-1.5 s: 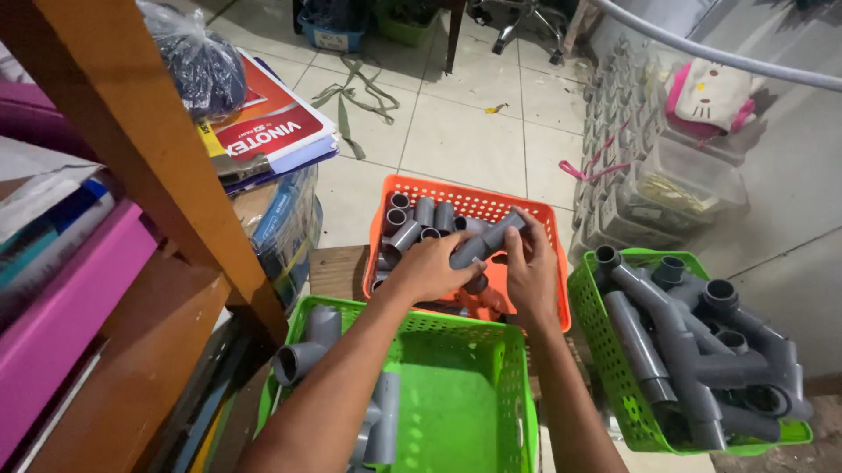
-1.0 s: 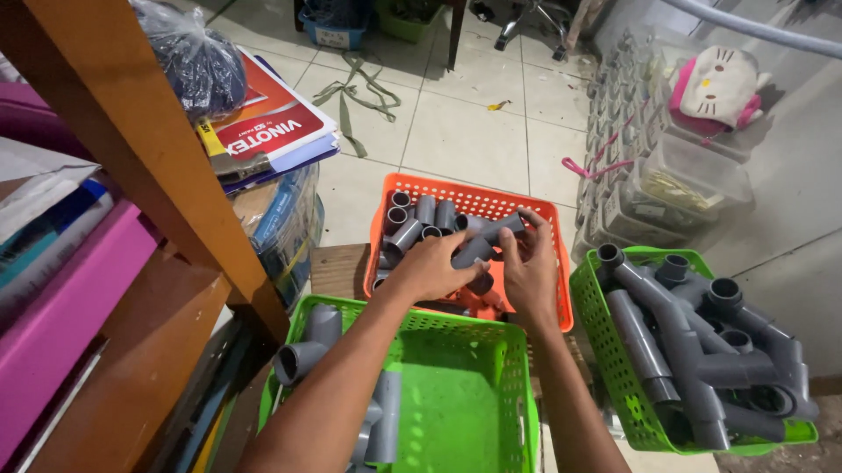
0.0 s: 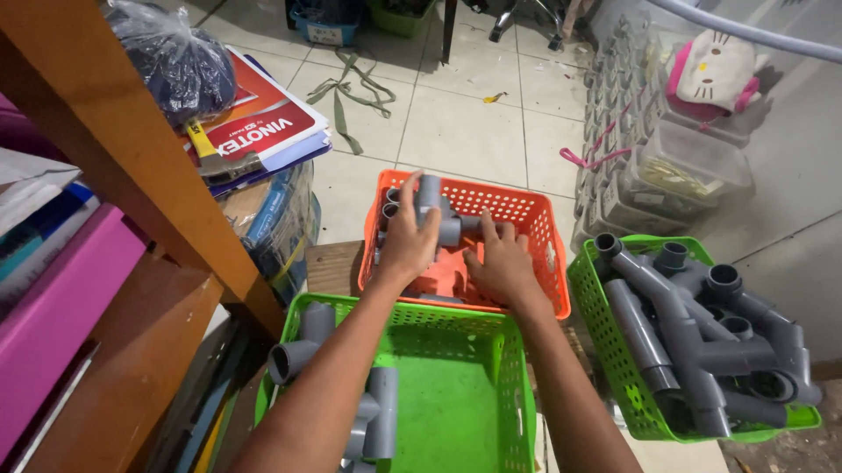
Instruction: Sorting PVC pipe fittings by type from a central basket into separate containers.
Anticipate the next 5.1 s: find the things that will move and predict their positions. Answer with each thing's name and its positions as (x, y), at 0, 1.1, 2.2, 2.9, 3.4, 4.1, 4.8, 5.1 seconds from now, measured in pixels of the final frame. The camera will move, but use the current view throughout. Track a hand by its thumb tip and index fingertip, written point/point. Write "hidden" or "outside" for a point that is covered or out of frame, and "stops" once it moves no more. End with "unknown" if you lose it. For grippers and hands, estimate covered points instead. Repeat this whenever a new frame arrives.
gray PVC tee fitting with white label: (433, 217) (426, 216) (451, 222) (445, 210) (449, 218) (459, 230) (471, 242) (472, 248)
left hand: (432, 211)/(416, 175) (428, 204)/(403, 176) (435, 202)/(412, 192) (437, 200)/(409, 173) (445, 207)/(418, 174) (448, 214)/(442, 185) (454, 218)/(457, 228) (451, 215)/(452, 221)
right hand: (465, 254)/(485, 213) (471, 229)/(463, 213) (466, 260)/(493, 191) (493, 245)/(486, 212) (464, 268)/(481, 253) (506, 227)/(502, 204) (514, 215)/(488, 222) (512, 218)/(490, 225)

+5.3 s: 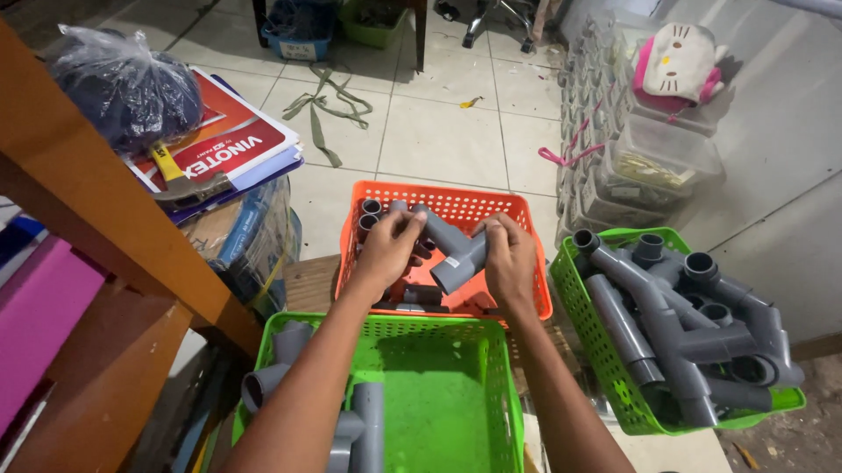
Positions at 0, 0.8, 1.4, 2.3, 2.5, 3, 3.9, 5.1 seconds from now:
gray PVC tee fitting with white label: (459, 259) (473, 387) (447, 396) stops
gray PVC tee fitting: (680, 347) (680, 347) (680, 347) (680, 347) (680, 347) (680, 347) (720, 359) (412, 235)
short gray PVC pipe piece: (484, 238) (505, 254) stops
short gray PVC pipe piece: hidden hidden hidden hidden hidden hidden (792, 361) (471, 242)
left hand: (426, 219)/(426, 226) (435, 229)/(434, 242) (432, 242)/(432, 251) (436, 248)/(434, 251) (436, 248)/(435, 255) (435, 248)/(432, 256) (437, 247)/(436, 254) (424, 212)/(416, 221)
right hand: (487, 221)/(468, 231) (486, 346)/(479, 332) (591, 368)/(584, 333) (766, 331)/(769, 335) (759, 339)/(769, 324) (685, 366)/(714, 331) (767, 361)/(779, 329) (481, 243)/(485, 218)

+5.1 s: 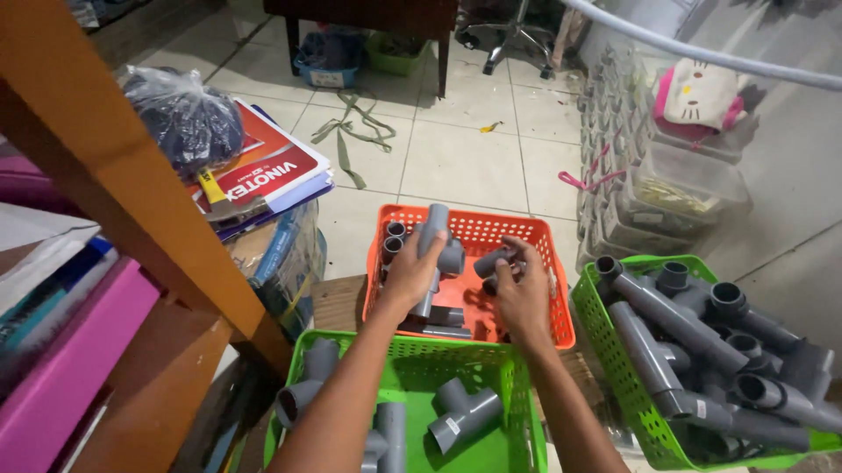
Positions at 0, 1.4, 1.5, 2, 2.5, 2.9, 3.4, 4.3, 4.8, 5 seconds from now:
gray PVC tee fitting: (435, 254) (435, 244) (431, 240) (443, 249) (479, 259) (493, 353) (451, 432) stops
gray PVC tee fitting: (797, 392) (797, 392) (797, 392) (797, 392) (797, 392) (797, 392) (797, 392) outside outside (776, 347)
left hand: (449, 232)/(440, 240) (416, 219)/(399, 228) (414, 219)/(399, 229) (442, 232)/(424, 222) (431, 232)/(427, 222) (426, 222)/(438, 228) (431, 226)/(444, 233) (437, 231)/(449, 243) stops
right hand: (504, 263)/(507, 239) (460, 273)/(463, 259) (467, 265)/(469, 254) (459, 271)/(459, 256) (493, 253)/(491, 245) (490, 371)/(491, 316) (702, 351)/(735, 311) (798, 416)/outside outside (747, 356)/(793, 312)

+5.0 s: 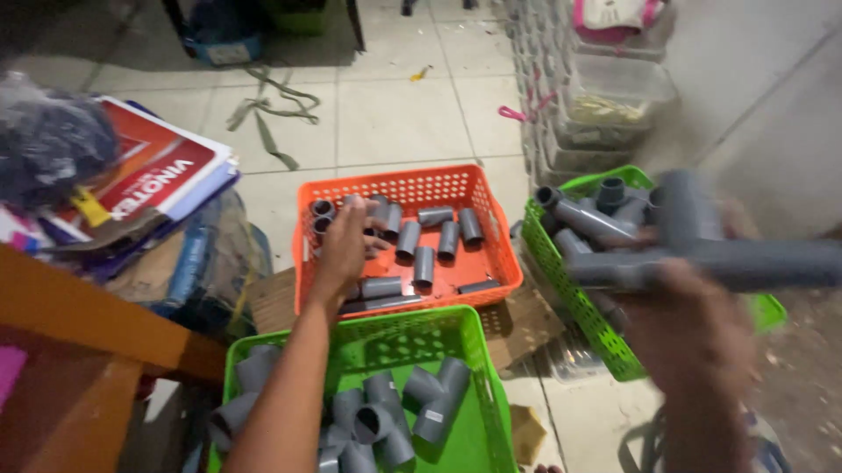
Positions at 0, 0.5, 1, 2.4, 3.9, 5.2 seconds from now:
gray PVC tee fitting: (697, 250) (414, 217) (412, 213) (409, 226) (384, 378) (384, 378)
gray PVC tee fitting: (676, 214) (676, 214) (676, 214) (676, 214) (676, 214) (715, 169)
short gray PVC pipe piece: hidden hidden (359, 205) (327, 199) hidden hidden
left hand: (354, 201)/(378, 206) (374, 197)/(387, 203) (372, 200)/(378, 207) (321, 186)/(360, 200) (385, 217)/(391, 222) (387, 220)/(391, 231)
right hand: (669, 266)/(711, 209) (386, 240)/(411, 205) (416, 225)/(424, 204) (417, 222)/(419, 213) (615, 206)/(621, 184) (718, 195)/(724, 183)

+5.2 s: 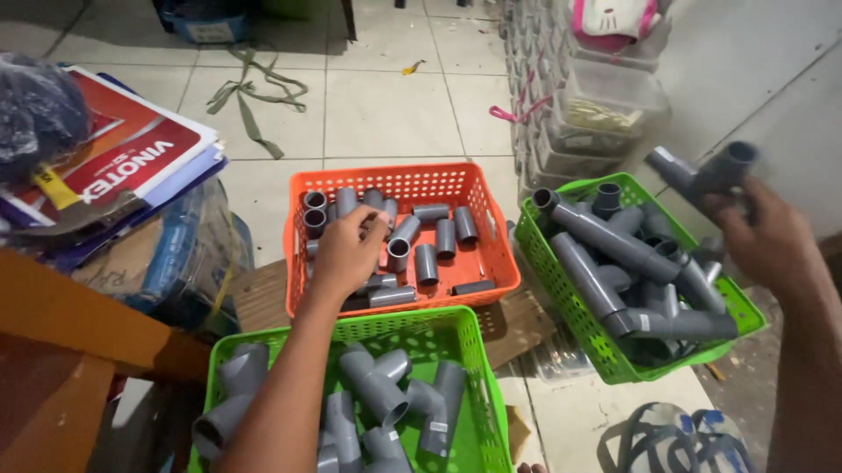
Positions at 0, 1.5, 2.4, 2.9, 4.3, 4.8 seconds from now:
gray PVC tee fitting: (710, 181) (377, 220) (380, 220) (391, 218) (418, 284) (412, 359)
left hand: (385, 216)/(388, 228) (339, 179)/(347, 199) (343, 181)/(354, 201) (345, 180)/(363, 205) (355, 185)/(380, 204) (365, 193)/(380, 208)
right hand: (711, 206)/(715, 195) (400, 242)/(420, 200) (396, 247)/(422, 198) (412, 237)/(424, 206) (463, 241)/(425, 240) (424, 255)/(394, 270)

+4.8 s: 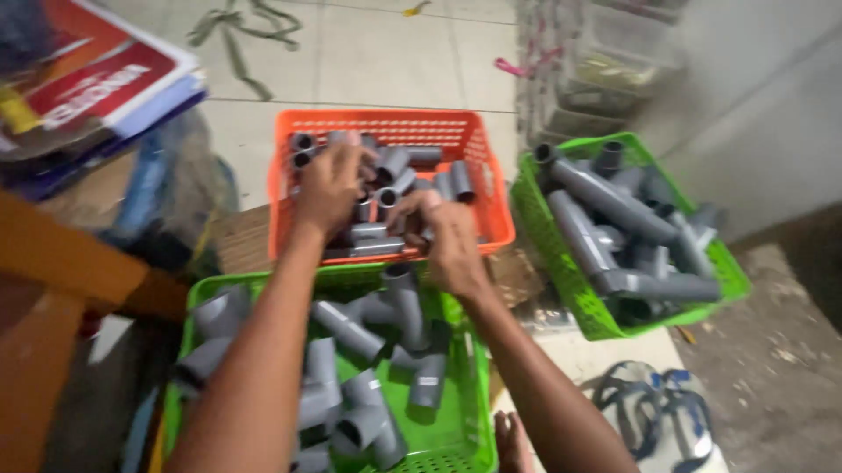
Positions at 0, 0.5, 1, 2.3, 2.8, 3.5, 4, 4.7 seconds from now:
gray PVC tee fitting: (609, 197) (609, 197) (599, 186) (371, 158) (346, 156) (325, 146) (356, 182) (361, 207)
left hand: (358, 140)/(374, 158) (367, 150)/(375, 166) (371, 155)/(379, 173) (340, 130)/(370, 147) (339, 118)/(340, 144) (303, 109)/(317, 138) (371, 131)/(385, 148) (400, 164)/(412, 182)
right hand: (418, 208)/(386, 223) (592, 187)/(604, 156) (592, 213)/(606, 170) (366, 198)/(375, 133) (382, 187)/(399, 147) (410, 181)/(414, 171) (418, 173)/(408, 157) (428, 173)/(423, 141)

